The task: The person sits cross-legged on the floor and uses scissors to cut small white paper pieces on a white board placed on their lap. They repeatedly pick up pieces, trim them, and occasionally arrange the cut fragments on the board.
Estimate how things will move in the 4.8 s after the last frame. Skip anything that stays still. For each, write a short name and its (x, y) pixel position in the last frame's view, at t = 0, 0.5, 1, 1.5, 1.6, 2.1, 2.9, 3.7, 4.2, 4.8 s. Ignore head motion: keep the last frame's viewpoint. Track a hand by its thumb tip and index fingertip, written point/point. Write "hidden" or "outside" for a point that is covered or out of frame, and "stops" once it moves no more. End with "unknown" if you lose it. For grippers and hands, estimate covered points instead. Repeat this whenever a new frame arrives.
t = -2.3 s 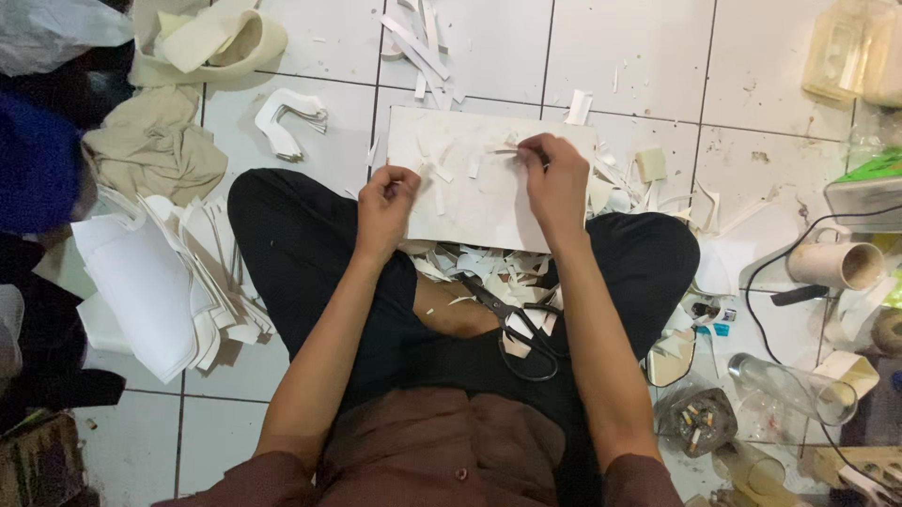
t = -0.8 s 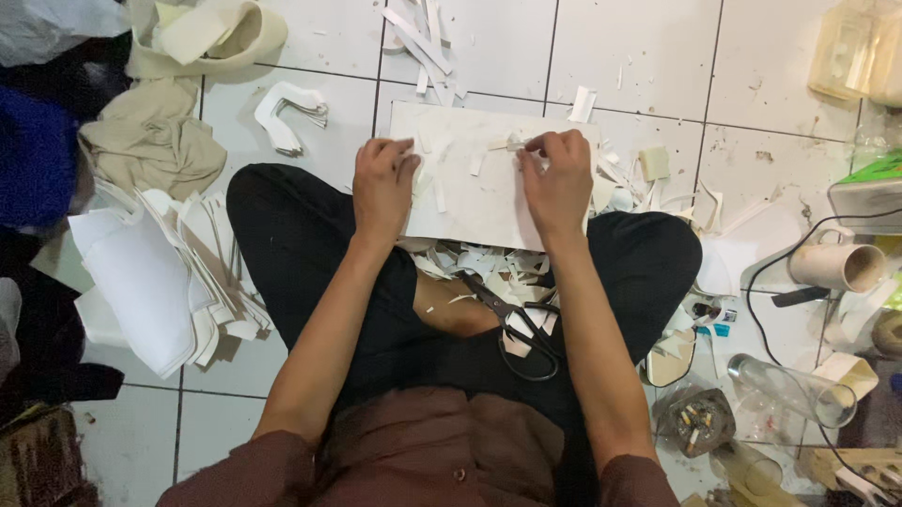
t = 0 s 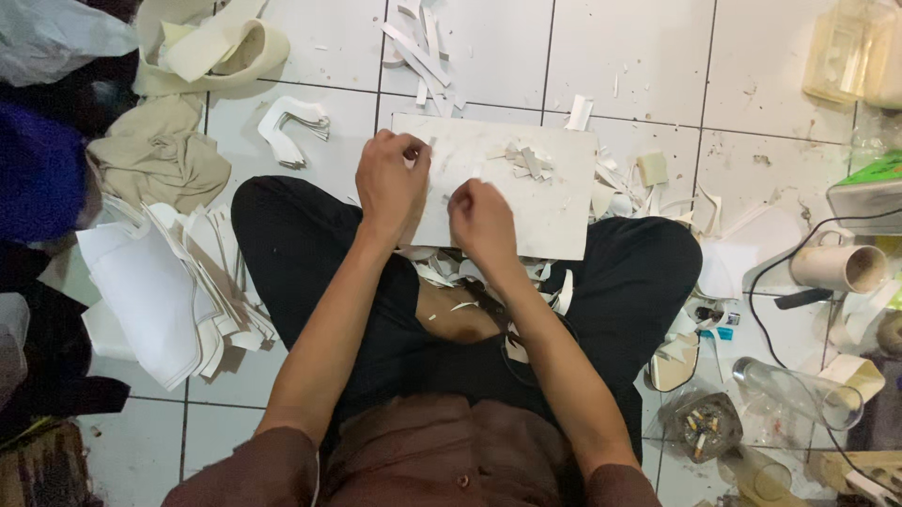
bunch of small white paper strips: (524, 161) (524, 161) (524, 161) (524, 161) (524, 161) (524, 161) (524, 161) (524, 161) (521, 162) (463, 196)
left hand: (427, 153)/(423, 157) (439, 177)/(439, 169) (411, 188)/(404, 185) (457, 191)/(454, 187) (460, 186)/(458, 181) (423, 195)/(411, 194) (415, 190)/(417, 182) (430, 202)/(423, 188) (467, 176)/(477, 142) (439, 211)/(421, 154)
right hand: (453, 203)/(458, 199) (531, 157)/(537, 157) (482, 177)/(475, 175) (468, 189)/(466, 173) (480, 182)/(483, 176) (502, 180)/(515, 173) (435, 199)/(433, 194) (504, 188)/(513, 173) (491, 180)/(512, 138) (420, 191)/(436, 147)

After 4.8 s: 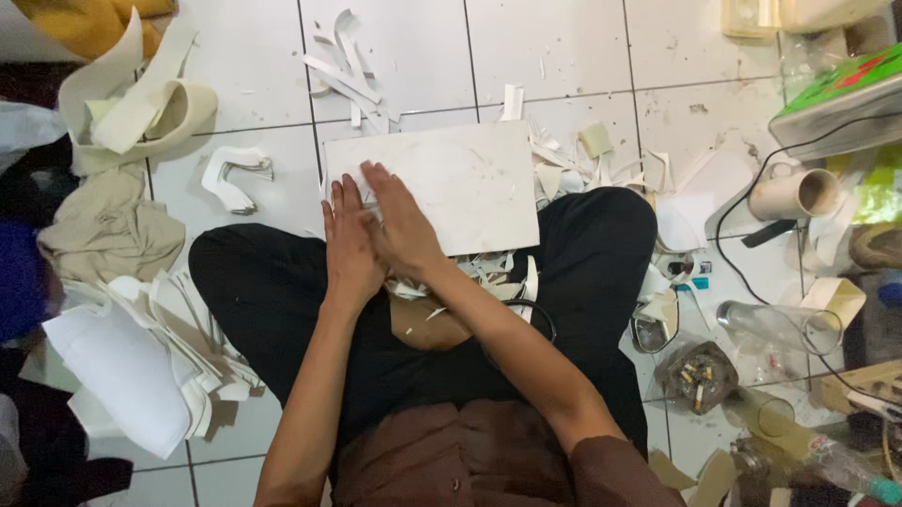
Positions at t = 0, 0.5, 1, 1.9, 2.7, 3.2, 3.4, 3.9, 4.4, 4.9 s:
large black scissors: (527, 310) (527, 310) (527, 310) (527, 310) (479, 318) (507, 345) (588, 335) (587, 297) (565, 303) (552, 251)
bunch of small white paper strips: (371, 218) (394, 210) (396, 195) (238, 73) (260, 118) stops
small pointed white paper scrap: hidden hidden hidden hidden hidden hidden hidden hidden (439, 299) (482, 317)
left hand: (384, 230)/(352, 180) (423, 223)/(394, 176) (406, 190)/(391, 197) (256, 78)/(244, 77) (278, 156)/(288, 160) (246, 139)/(250, 123) (390, 254)/(396, 251) (444, 286)/(444, 282) (429, 294)/(427, 282) (469, 367)/(477, 347)
right hand: (358, 216)/(364, 170) (423, 193)/(408, 164) (430, 190)/(423, 183) (456, 219)/(453, 215) (504, 354)/(502, 331) (537, 378)/(545, 348) (568, 356)/(578, 339) (556, 317)/(571, 316) (517, 334)/(523, 335) (505, 285)/(501, 306)

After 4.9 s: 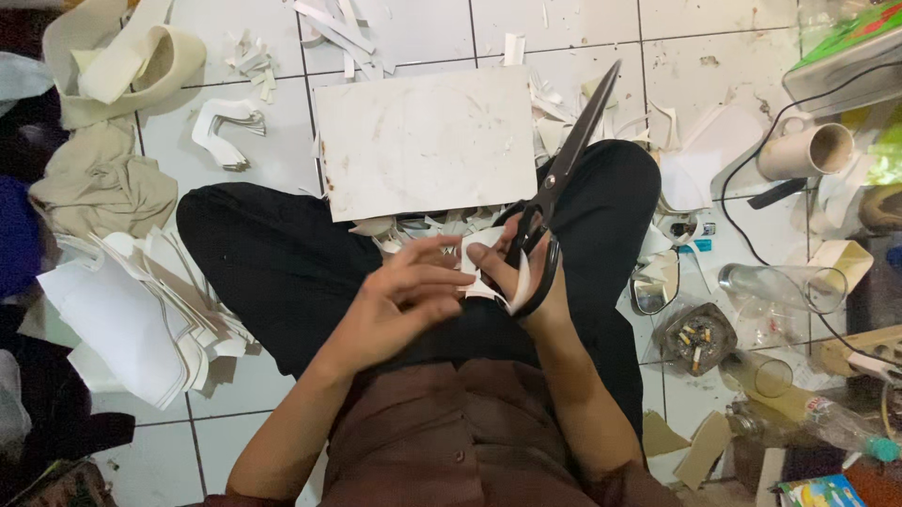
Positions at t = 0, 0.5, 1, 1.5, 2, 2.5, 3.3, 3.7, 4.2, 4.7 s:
large black scissors: (552, 187) (613, 226) (499, 288) (500, 286) (503, 286) (507, 285) (513, 293) (549, 222) (571, 180) (471, 285)
small pointed white paper scrap: (479, 253) (392, 115) (488, 149) (498, 184) (501, 185) (505, 183) (503, 245) (479, 269) (484, 224) (439, 151)
left hand: (464, 301)/(473, 280) (399, 154)/(390, 132) (479, 194)/(474, 157) (489, 222)/(481, 183) (493, 224)/(486, 185) (498, 225)/(489, 187) (499, 258)/(497, 221) (483, 267)/(494, 229) (474, 244)/(473, 216) (443, 184)/(426, 141)
right hand: (503, 223)/(499, 246) (555, 249)/(563, 253) (487, 336)/(472, 305) (488, 351)/(482, 325) (494, 339)/(487, 325) (495, 337)/(491, 334) (500, 320)/(501, 336) (480, 293)/(500, 275) (485, 236)/(510, 230) (457, 319)/(447, 308)

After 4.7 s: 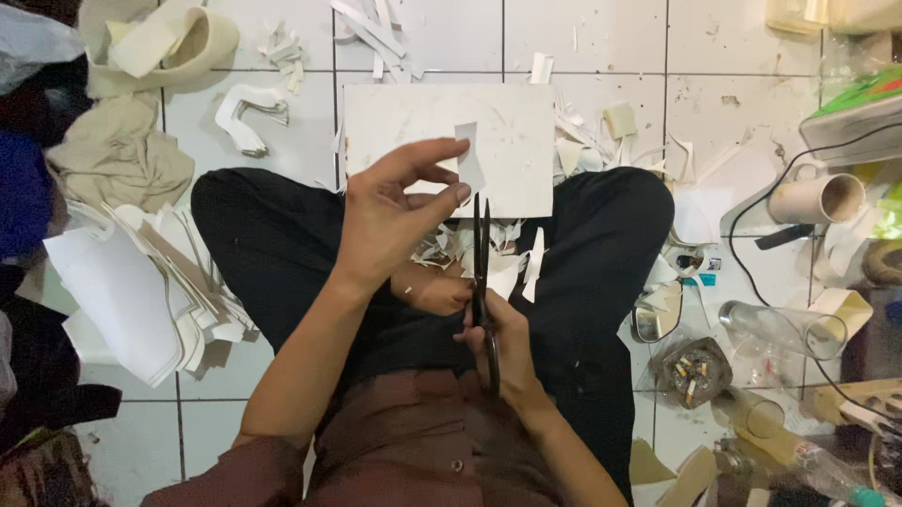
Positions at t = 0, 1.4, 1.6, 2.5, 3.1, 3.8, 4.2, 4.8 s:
large black scissors: (482, 293) (488, 283) (494, 283) (491, 297) (499, 286) (545, 185) (466, 270) (466, 272)
small pointed white paper scrap: (469, 158) (482, 184) (496, 209) (464, 210) (475, 230) (446, 180) (446, 168) (439, 169)
left hand: (469, 191)/(458, 147) (486, 210)/(482, 162) (490, 231)/(489, 182) (452, 211)/(457, 209) (461, 238)/(471, 235) (423, 187)/(424, 187) (425, 166)/(425, 170) (427, 167)/(428, 171)
right hand: (467, 325)/(455, 313) (472, 336)/(475, 332) (477, 334)/(476, 319) (482, 350)/(482, 331) (492, 327)/(485, 317) (513, 215)/(500, 221) (459, 304)/(454, 298) (448, 294)/(463, 298)

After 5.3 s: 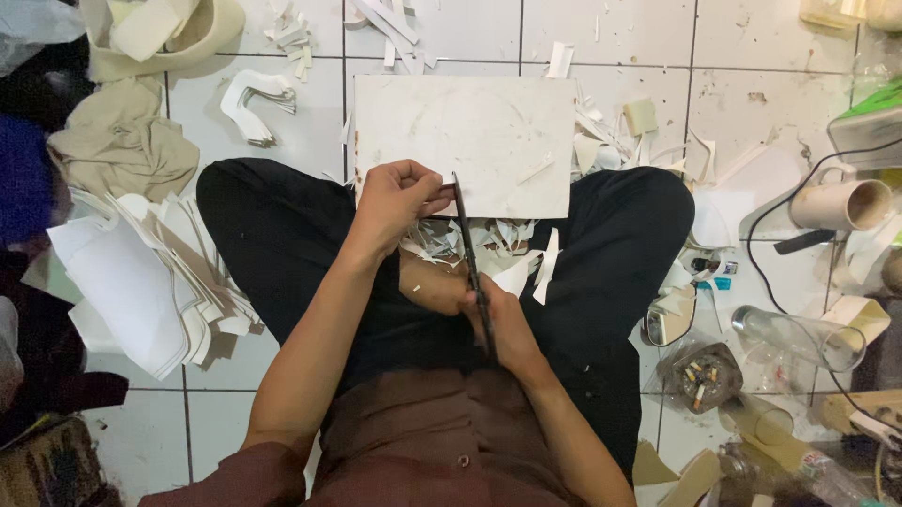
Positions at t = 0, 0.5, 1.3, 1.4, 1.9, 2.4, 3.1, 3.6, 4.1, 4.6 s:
large black scissors: (476, 282) (480, 278) (480, 274) (486, 263) (554, 184) (560, 179) (641, 276) (620, 259) (646, 267) (623, 263)
small pointed white paper scrap: (451, 177) (453, 174) (442, 183) (437, 175) (486, 240) (480, 238) hidden hidden hidden hidden
left hand: (443, 177)/(443, 182) (444, 175)/(444, 178) (441, 174)/(440, 175) (434, 176)/(430, 173) (483, 244)/(482, 241) (483, 252)/(481, 246) (499, 165)/(497, 156) (261, 38)/(268, 48) (497, 273)/(503, 250) (492, 241)/(495, 243)
right hand: (460, 281)/(468, 304) (463, 280)/(465, 302) (470, 280)/(480, 305) (476, 281)/(480, 310) (492, 234)/(516, 223) (488, 241)/(513, 232) (592, 285)/(598, 295) (576, 277)/(589, 287) (594, 275)/(598, 282) (572, 283)/(580, 287)

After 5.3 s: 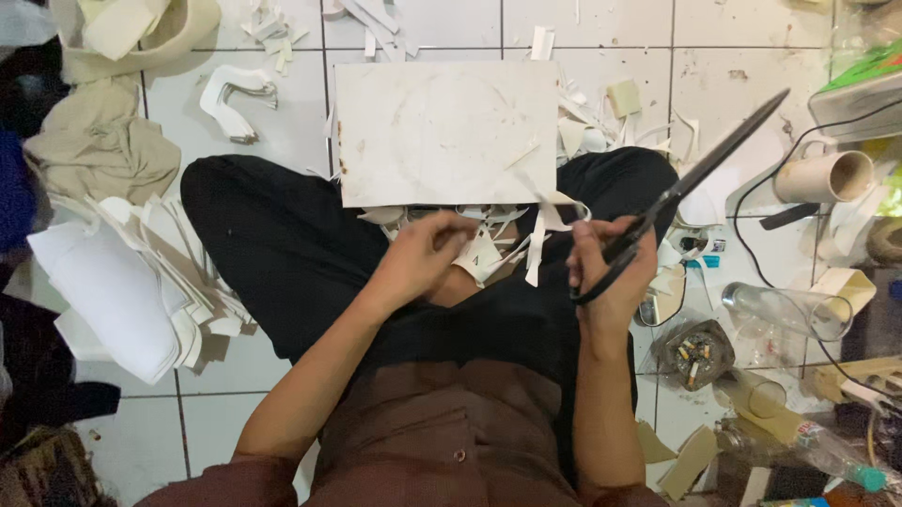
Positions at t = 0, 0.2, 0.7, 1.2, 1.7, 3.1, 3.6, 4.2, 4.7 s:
large black scissors: (655, 211) (625, 216) (563, 229) (563, 206) (608, 179) (642, 214) (622, 230) (613, 223) (613, 227)
large curved white paper offcut: (479, 256) (498, 266) (476, 218) (477, 258) (492, 249) (522, 228) (492, 241) (498, 217) (500, 224)
left hand: (469, 240)/(480, 226) (492, 279)/(494, 251) (468, 234)/(473, 228) (473, 260)/(502, 263) (483, 298)/(490, 254) (450, 274)/(467, 258) (423, 210)/(394, 169) (445, 219)/(418, 196) (482, 229)/(477, 236)
right hand: (577, 220)/(607, 227) (569, 228)/(595, 234) (536, 262)/(558, 266) (492, 274)/(517, 265) (521, 236)/(563, 225) (538, 241)/(561, 237) (515, 254)/(541, 250) (519, 237)/(539, 242) (516, 241)/(544, 244)

